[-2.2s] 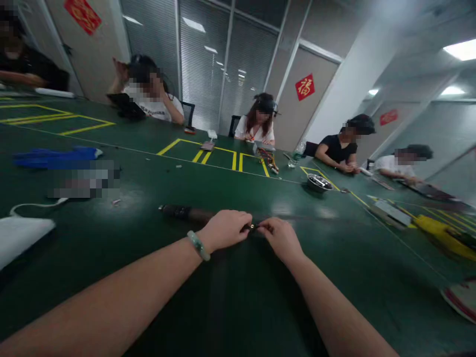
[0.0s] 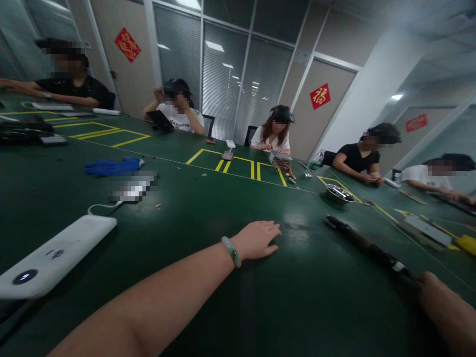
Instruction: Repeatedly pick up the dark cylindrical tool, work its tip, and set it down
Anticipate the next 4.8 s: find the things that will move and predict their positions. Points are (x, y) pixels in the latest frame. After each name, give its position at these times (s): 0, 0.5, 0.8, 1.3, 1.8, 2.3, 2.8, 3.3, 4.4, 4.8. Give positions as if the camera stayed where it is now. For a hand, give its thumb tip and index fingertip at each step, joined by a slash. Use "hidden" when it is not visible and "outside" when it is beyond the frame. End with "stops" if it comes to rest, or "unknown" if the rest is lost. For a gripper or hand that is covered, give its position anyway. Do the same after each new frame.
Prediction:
dark cylindrical corded electric screwdriver: (295, 235) (359, 248) (405, 256) (405, 256) (405, 256) (405, 256) (406, 256) (383, 244) (239, 227) (251, 226)
left hand: (281, 249)/(283, 235) (281, 251)/(280, 230) (281, 251)/(279, 230) (269, 252)/(278, 232) (269, 253)/(279, 234) (279, 250)/(281, 230) (280, 249)/(281, 229) (283, 248)/(283, 222) (270, 235)/(273, 226) (274, 238)/(276, 230)

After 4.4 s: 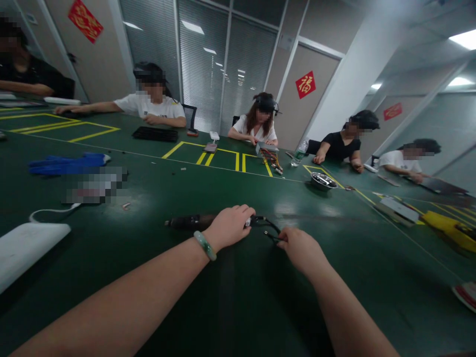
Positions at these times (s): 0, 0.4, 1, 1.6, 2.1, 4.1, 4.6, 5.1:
dark cylindrical corded electric screwdriver: (210, 222) (219, 220) (222, 221) (219, 223) (217, 222) hidden (356, 242) (356, 241)
left hand: (251, 227)/(255, 217) (255, 230)/(257, 221) (259, 230)/(258, 229) (259, 230)/(257, 229) (259, 230)/(257, 229) (263, 244)/(265, 223) (262, 245)/(264, 222) (257, 251)/(270, 235)
right hand: (280, 244)/(279, 240) (286, 214)/(284, 214) (271, 230)/(269, 228) stops

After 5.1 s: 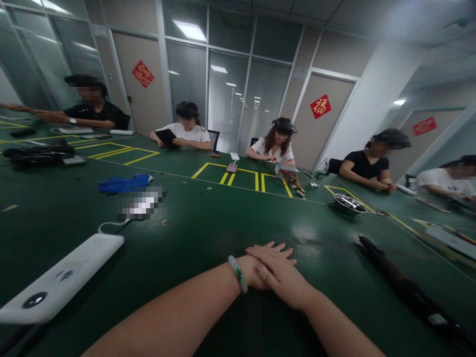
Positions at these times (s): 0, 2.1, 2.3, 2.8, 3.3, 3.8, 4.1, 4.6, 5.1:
dark cylindrical corded electric screwdriver: (400, 281) (320, 243) (272, 242) (238, 246) (243, 247) (238, 247) stops
left hand: (283, 280)/(297, 263) (292, 274)/(295, 262) (285, 252)/(289, 239) (282, 243)/(280, 242) (285, 259)/(285, 254) (279, 258)/(279, 254) stops
right hand: (257, 269)/(247, 253) (339, 254)/(341, 249) (291, 255)/(294, 244) (302, 272)/(305, 263) (308, 260)/(305, 261) (294, 259)/(291, 258) (292, 259)/(290, 259) (288, 260)/(288, 260) (286, 257)/(285, 257)

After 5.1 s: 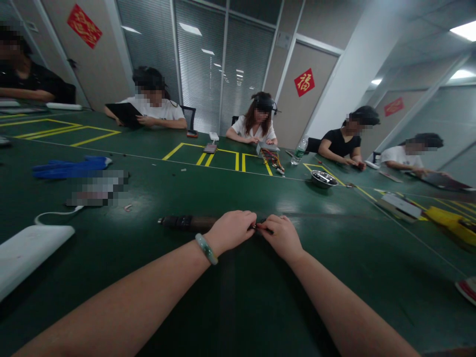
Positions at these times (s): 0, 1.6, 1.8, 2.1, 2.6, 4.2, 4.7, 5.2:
dark cylindrical corded electric screwdriver: (207, 224) hidden (382, 240) (382, 240) (382, 240) hidden (258, 216) (200, 219)
left hand: (254, 229)/(252, 227) (257, 235)/(260, 219) (257, 235)/(259, 218) (257, 235)/(259, 219) (252, 239)/(259, 221) (213, 217)/(229, 193) (246, 218)/(255, 199) (244, 232)/(254, 209)

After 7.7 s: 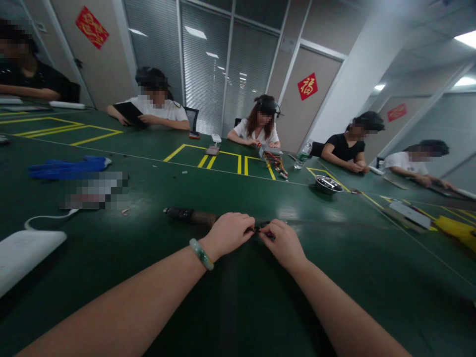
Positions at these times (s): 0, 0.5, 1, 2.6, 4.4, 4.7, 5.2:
dark cylindrical corded electric screwdriver: (210, 220) (211, 220) (211, 220) (391, 260) (357, 244) (274, 224) (216, 223)
left hand: (253, 232)/(250, 232) (253, 232)/(251, 231) (252, 232)/(256, 222) (261, 247)/(264, 227) (264, 249)/(267, 220) (269, 246)/(275, 215) (265, 232)/(270, 207)
right hand: (263, 234)/(262, 235) (261, 232)/(260, 231) (260, 230)/(256, 230) (329, 238)/(331, 225) (367, 256)/(370, 244) (292, 237)/(296, 221) (253, 236)/(255, 212)

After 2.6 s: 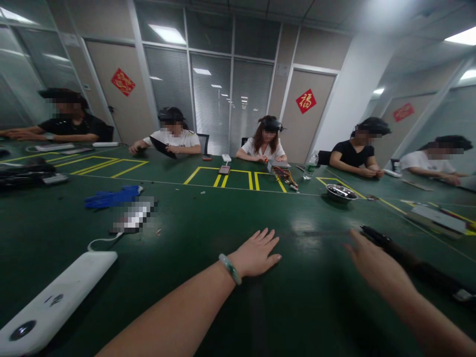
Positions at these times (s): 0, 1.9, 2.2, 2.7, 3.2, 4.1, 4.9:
dark cylindrical corded electric screwdriver: (415, 267) (380, 253) (291, 236) (239, 237) (237, 240) (231, 244) (233, 241)
left hand: (281, 259)/(282, 239) (285, 260)/(284, 233) (289, 257)/(290, 227) (284, 244)/(285, 220) (278, 249)/(280, 237) (273, 251)/(274, 237) (274, 245)/(273, 243)
right hand: (348, 248)/(348, 234) (393, 265)/(394, 253) (310, 248)/(312, 232) (272, 249)/(271, 225) (293, 240)/(297, 243) (299, 245)/(299, 245) (287, 244)/(285, 245)

